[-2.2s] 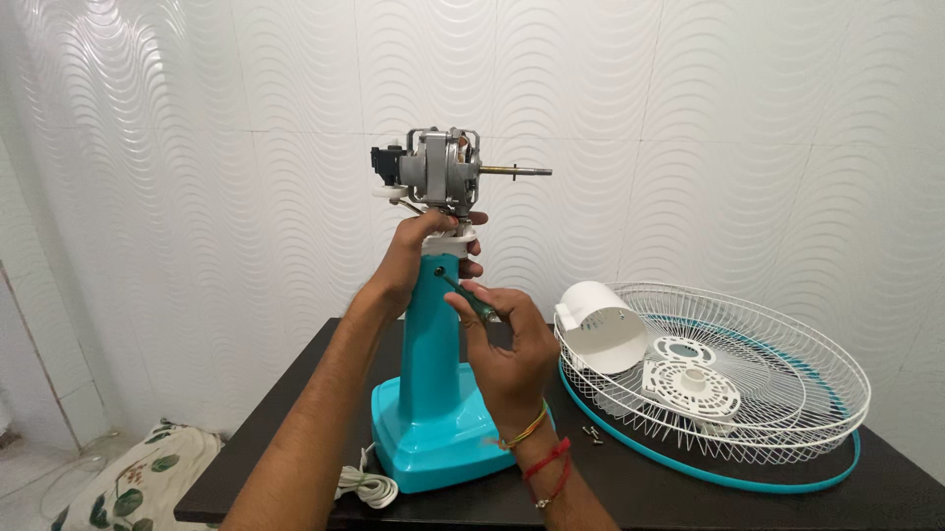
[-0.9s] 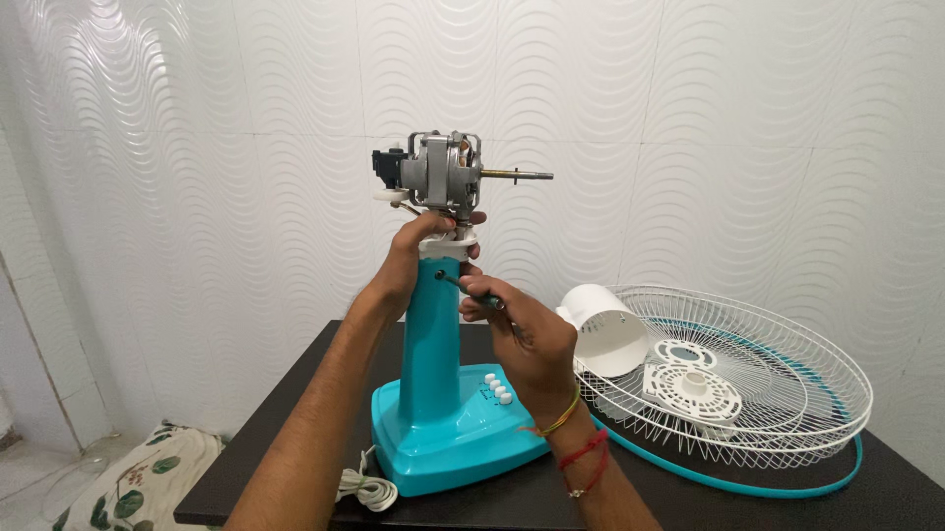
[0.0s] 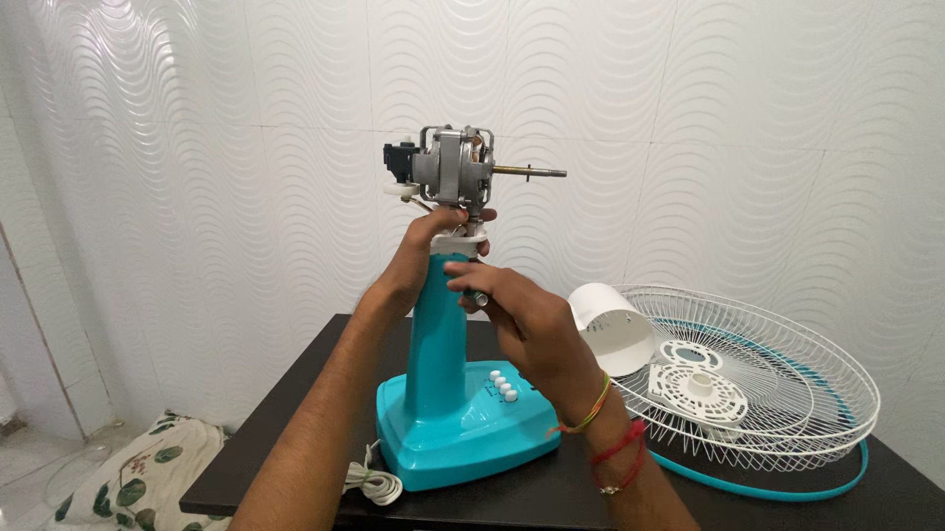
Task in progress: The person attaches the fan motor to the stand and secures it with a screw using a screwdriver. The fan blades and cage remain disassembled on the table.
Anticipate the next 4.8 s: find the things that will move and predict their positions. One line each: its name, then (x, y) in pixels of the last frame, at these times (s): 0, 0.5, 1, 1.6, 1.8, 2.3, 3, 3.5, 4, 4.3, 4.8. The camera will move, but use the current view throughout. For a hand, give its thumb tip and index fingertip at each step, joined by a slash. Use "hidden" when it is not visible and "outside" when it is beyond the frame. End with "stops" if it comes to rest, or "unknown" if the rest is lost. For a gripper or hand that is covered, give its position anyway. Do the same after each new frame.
metal fan motor: (452, 165) (448, 165) (447, 166) (447, 168) (447, 168) (452, 168) (452, 168) (452, 168) (452, 168) (452, 168) (509, 194)
green-handled screwdriver: (472, 292) (475, 285) (487, 297) (485, 310) (489, 307) (542, 321) (540, 359) (519, 382) (549, 327) (568, 291) (591, 246)
left hand: (457, 213)/(491, 218) (442, 215)/(490, 216) (441, 216)/(488, 216) (458, 230)/(487, 225) (460, 230)/(483, 222) (442, 274)/(433, 264) (439, 285)/(431, 271) (472, 314)/(424, 291) stops
right hand: (483, 303)/(458, 279) (477, 290)/(462, 270) (481, 302)/(490, 283) (474, 319)/(488, 298) (476, 314)/(493, 295) (536, 317)/(546, 314) (537, 359)/(520, 374) (501, 378)/(507, 397) (581, 302)/(558, 290) (593, 241)/(542, 241) (579, 207)/(533, 228)

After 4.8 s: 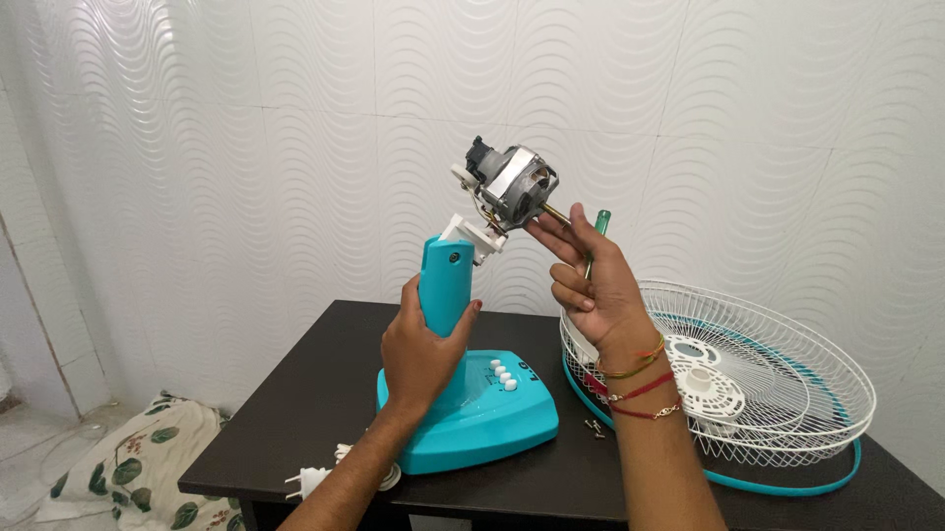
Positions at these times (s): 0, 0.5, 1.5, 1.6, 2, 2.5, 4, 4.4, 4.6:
turquoise fan stand: (455, 372) (453, 372) (450, 377) (450, 375) (454, 375) (451, 374) (419, 350) (424, 354) (426, 354)
green-handled screwdriver: (596, 240) (572, 319) hidden hidden hidden hidden (578, 445) stops
left hand: (476, 306)/(431, 279) (476, 307)/(431, 277) (475, 309)/(430, 279) (477, 309)/(430, 279) (477, 309)/(431, 281) (476, 306)/(430, 281) (446, 301)/(432, 295) (454, 292)/(409, 259) (470, 281)/(403, 250)
right hand: (587, 200)/(538, 221) (574, 324)/(557, 324) (561, 438)/(568, 417) (560, 437)/(567, 416) (560, 435)/(568, 414) (510, 413)/(516, 392) (438, 467)/(436, 415) (541, 283)/(514, 281) (553, 211)/(526, 215)

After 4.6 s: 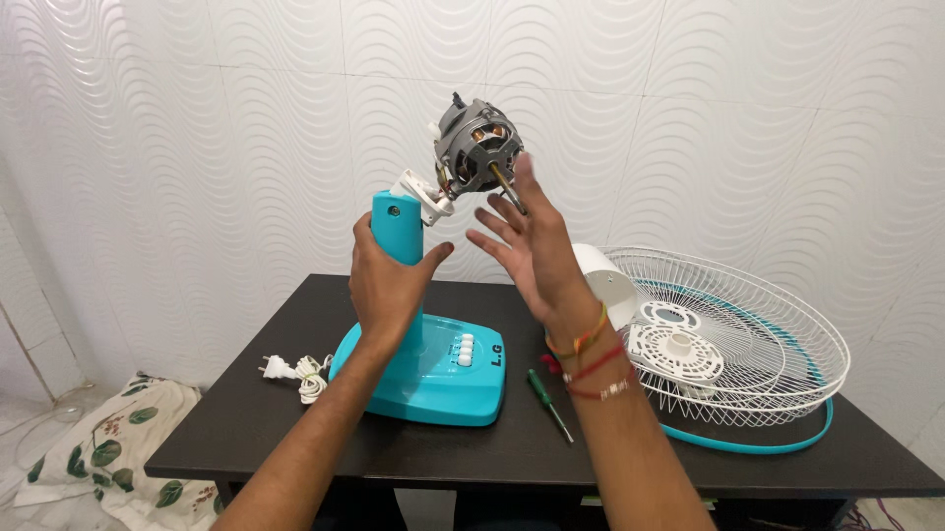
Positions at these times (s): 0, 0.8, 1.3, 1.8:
metal fan motor: (477, 148) (465, 126) (442, 118) (426, 125)
left hand: (446, 249)/(376, 218) (436, 264)/(408, 229) (437, 272)/(419, 226) (426, 276)/(418, 241)
right hand: (526, 171)/(502, 179) (465, 165)/(463, 154) (426, 130)/(441, 152) (389, 174)/(461, 134)

